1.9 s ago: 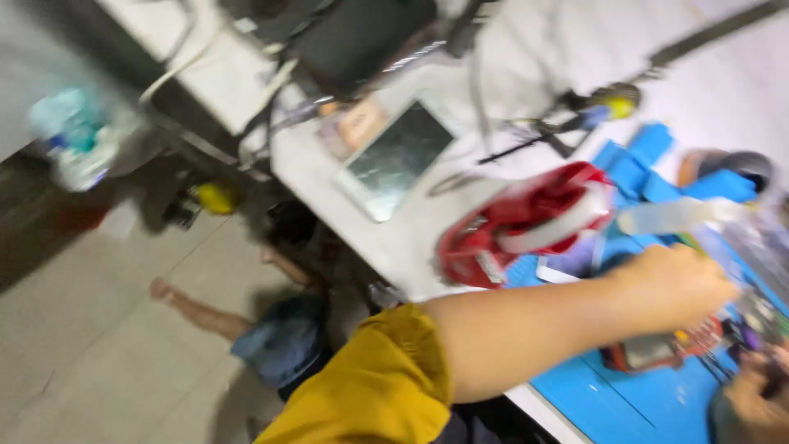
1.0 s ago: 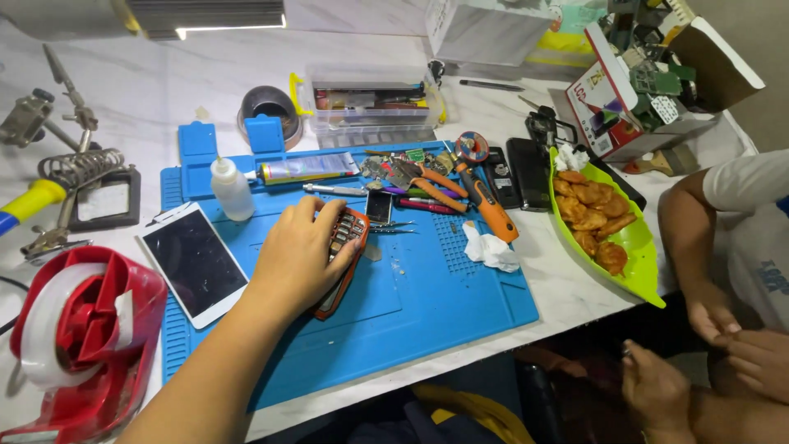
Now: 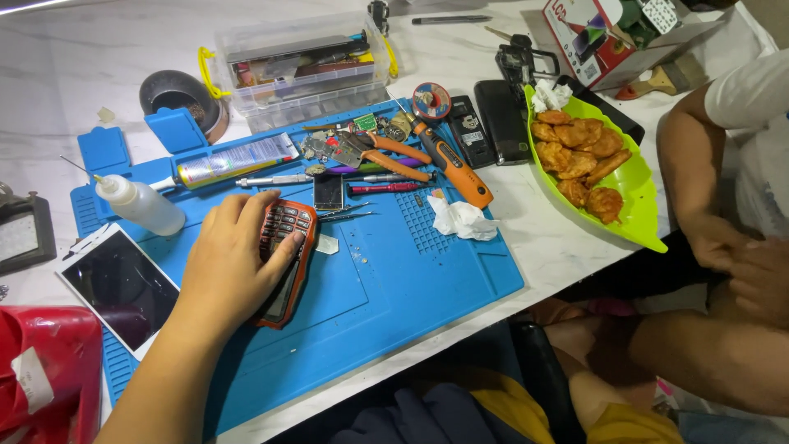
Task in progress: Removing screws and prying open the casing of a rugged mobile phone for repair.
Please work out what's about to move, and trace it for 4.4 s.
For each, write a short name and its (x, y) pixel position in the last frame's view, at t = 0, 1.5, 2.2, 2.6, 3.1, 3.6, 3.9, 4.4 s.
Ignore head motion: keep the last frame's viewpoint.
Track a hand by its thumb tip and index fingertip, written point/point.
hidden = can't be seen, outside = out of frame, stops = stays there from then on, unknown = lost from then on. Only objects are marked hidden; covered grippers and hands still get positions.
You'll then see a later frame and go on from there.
orange rugged phone: (285, 264) (249, 283) (268, 283) (268, 279) (267, 280) (267, 263) (269, 264) (269, 271)
gray metal precision screwdriver: hidden (444, 245) (333, 217) (332, 223) (334, 223) (344, 227) (334, 225) (336, 229)
left hand: (296, 236)/(275, 193) (261, 225)/(271, 189) (267, 205)/(281, 230) (270, 204)/(282, 225) (268, 206)/(278, 226) (276, 214)/(262, 214) (273, 212)/(260, 213) (275, 212)/(266, 226)
right hand: (422, 278)/(431, 286) (438, 251)/(439, 232) (350, 224)/(317, 211) (347, 231)/(314, 215) (344, 233)/(310, 215) (348, 219)/(341, 245) (337, 227)/(342, 235) (336, 222)/(351, 241)

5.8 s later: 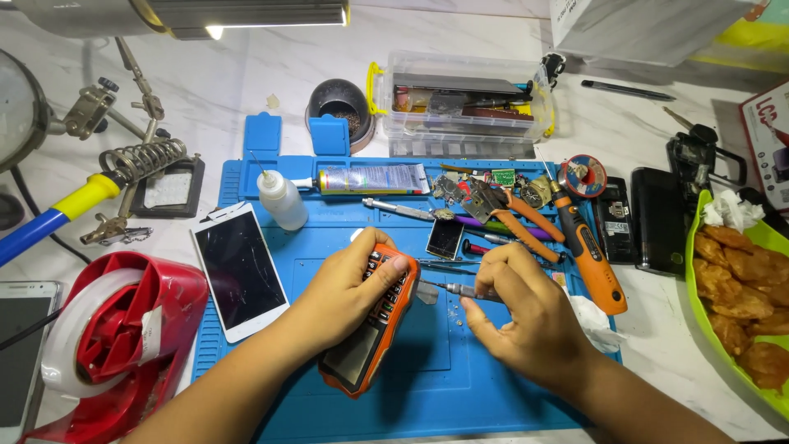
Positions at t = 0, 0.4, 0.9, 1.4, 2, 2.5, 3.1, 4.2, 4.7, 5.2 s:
orange rugged phone: (372, 321) (370, 334) (368, 333) (374, 317) (372, 316) (370, 315) (379, 301) (371, 306) (369, 311) (369, 313)
gray metal precision screwdriver: (476, 292) (477, 280) (471, 298) (474, 289) (474, 294) (473, 298) (458, 289) (442, 337) (440, 349) (442, 347)
left hand: (401, 258)/(395, 267) (399, 252)/(403, 277) (398, 252)/(401, 275) (394, 247)/(398, 259) (392, 244)/(396, 259) (391, 245)/(394, 258) (397, 254)/(386, 246) (393, 257)/(382, 245) (394, 270)/(381, 250) (394, 274)/(381, 253)
right hand: (465, 299)/(479, 294) (482, 294)/(482, 280) (474, 303)/(473, 290) (473, 301)/(464, 271) (479, 309)/(466, 291) (475, 310)/(460, 292) (469, 289)/(462, 312) (470, 320)/(461, 329) (469, 337)/(456, 339) (472, 334)/(458, 337)

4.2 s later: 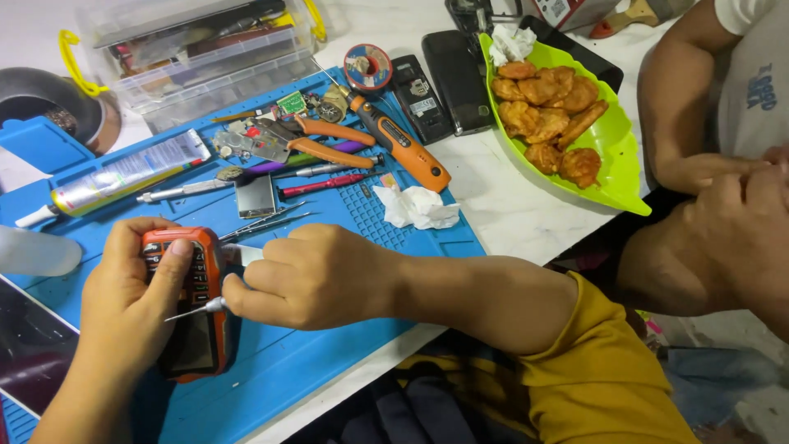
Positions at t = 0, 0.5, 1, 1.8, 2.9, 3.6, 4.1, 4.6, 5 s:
orange rugged phone: (190, 302) (193, 307) (193, 310) (193, 313) (169, 324) (169, 325) (154, 322) (162, 319) (169, 320)
gray metal precision screwdriver: (215, 305) (213, 322) (215, 320) (220, 311) (280, 245) (263, 255) (273, 248) (292, 248) (298, 245)
left hand: (181, 243)/(172, 235) (195, 255)/(178, 240) (199, 258)/(182, 243) (203, 261)/(183, 244) (142, 232)/(185, 261) (141, 233)/(178, 267) (146, 262)/(165, 256) (155, 254)/(160, 258) (152, 248)/(163, 256)
right hand: (242, 272)/(240, 285) (250, 288)/(240, 297) (252, 284)/(242, 295) (253, 279)/(247, 287) (256, 263)/(238, 246) (259, 264)/(222, 253) (295, 260)/(251, 253) (291, 245)/(306, 268) (277, 249)/(279, 253)

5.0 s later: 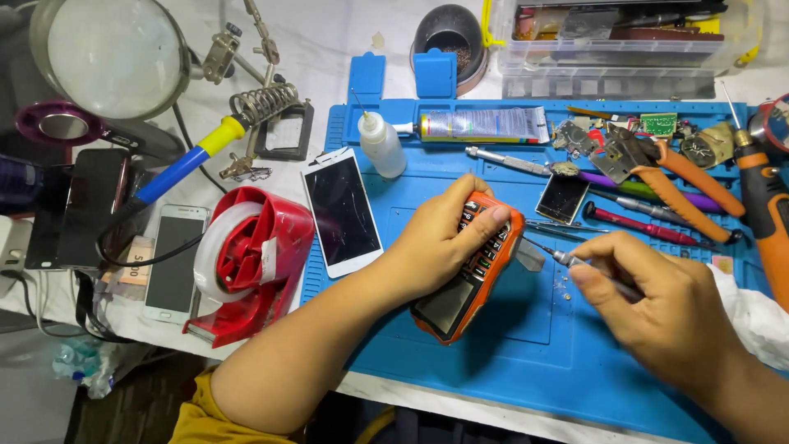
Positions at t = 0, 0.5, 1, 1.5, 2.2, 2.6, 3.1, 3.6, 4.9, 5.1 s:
orange rugged phone: (470, 271) (468, 269) (464, 272) (467, 273) (549, 294) (552, 305) (566, 331) (573, 342) stops
gray metal precision screwdriver: (589, 270) (570, 266) (585, 270) (596, 269) (693, 233) outside (610, 271) stops
pink precision screwdriver: (644, 227) (644, 227) (644, 227) (644, 227) (644, 227) (644, 227) (644, 227) (627, 205) (765, 227) (742, 253)
left hand: (503, 210)/(489, 216) (508, 216)/(486, 217) (508, 219)/(486, 220) (510, 219)/(490, 222) (527, 304)/(473, 259) (530, 314)/(537, 286) (537, 346)/(540, 327) (536, 365)/(522, 330) (537, 363)/(518, 325) (541, 366)/(516, 324)
right hand: (583, 268)/(576, 270) (573, 270)/(579, 272) (560, 271)/(578, 278) (565, 277)/(603, 237) (710, 263)/(690, 227) outside (698, 212)/(678, 202) (646, 237)/(640, 210) (768, 232)/(759, 221) (752, 255)/(744, 237)

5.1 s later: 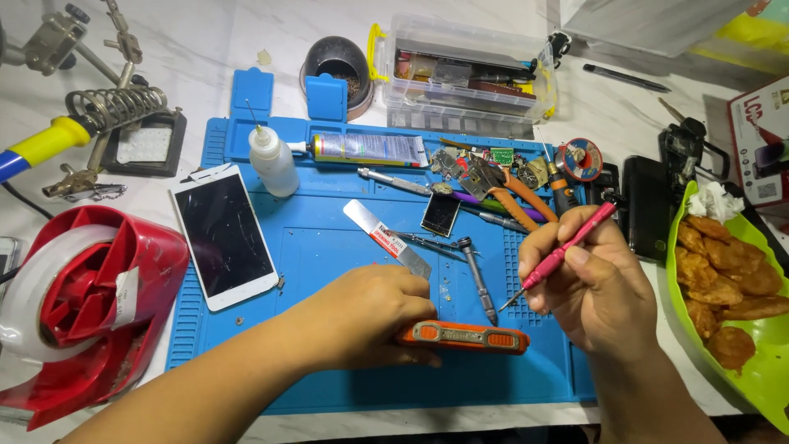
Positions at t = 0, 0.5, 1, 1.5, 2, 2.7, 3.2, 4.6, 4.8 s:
orange rugged phone: (462, 337) (464, 341) (452, 348) (446, 348) (465, 344) (462, 344) (458, 348) (452, 341) (450, 340)
pink precision screwdriver: (562, 252) (534, 278) (515, 329) (514, 337) (501, 240) (491, 238) stops
flat black phone panel: (460, 55) (460, 55) (460, 55) (460, 55) (460, 55) (460, 55) (460, 55) outside (467, 14)
right hand: (568, 251)/(563, 239) (540, 289)/(540, 276) (501, 343)/(509, 330) (497, 352)/(506, 340) (501, 252)/(495, 237) (559, 201)/(559, 192) (581, 123)/(572, 111) outside/(420, 34) (400, 43)/(398, 43)

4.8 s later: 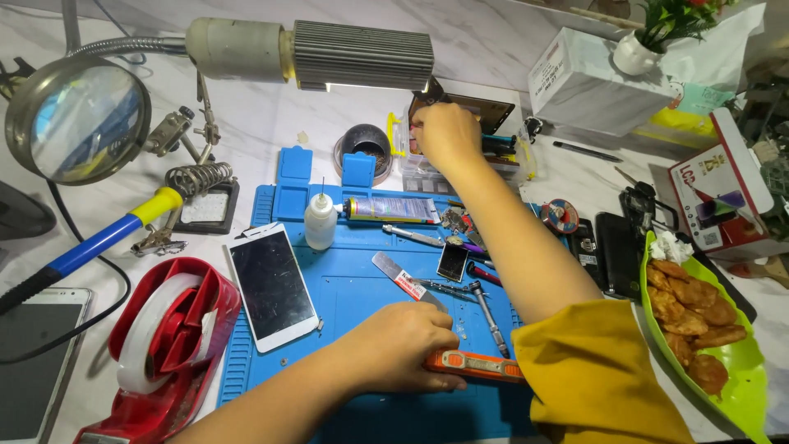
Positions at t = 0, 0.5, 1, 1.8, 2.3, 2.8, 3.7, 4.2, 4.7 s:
red screwdriver with black cap: hidden (493, 96) (602, 232) (553, 318) (530, 346) (520, 336) (554, 222) (467, 130) (466, 140)
teal precision screwdriver: (498, 139) (498, 139) (498, 139) (498, 139) (498, 139) (498, 139) (498, 139) (485, 136) (477, 134)
flat black phone panel: (469, 109) (453, 143) (453, 143) (453, 143) (453, 143) (453, 143) (453, 143) (449, 119) (459, 110)
left hand: (461, 390)/(436, 363) (461, 393)/(440, 364) (463, 394)/(437, 366) (469, 390)/(437, 362) (476, 387)/(443, 364) (477, 395)/(446, 373) (471, 392)/(437, 373) (465, 396)/(435, 376) (463, 396)/(436, 372)
right hand: (417, 128)/(415, 127) (519, 67)/(509, 70) (645, 200)/(617, 197) (555, 318)/(595, 292) (515, 358)/(566, 335) (507, 356)/(555, 322) (557, 235)/(547, 231) (478, 136)/(468, 131) (527, 137)/(495, 135)

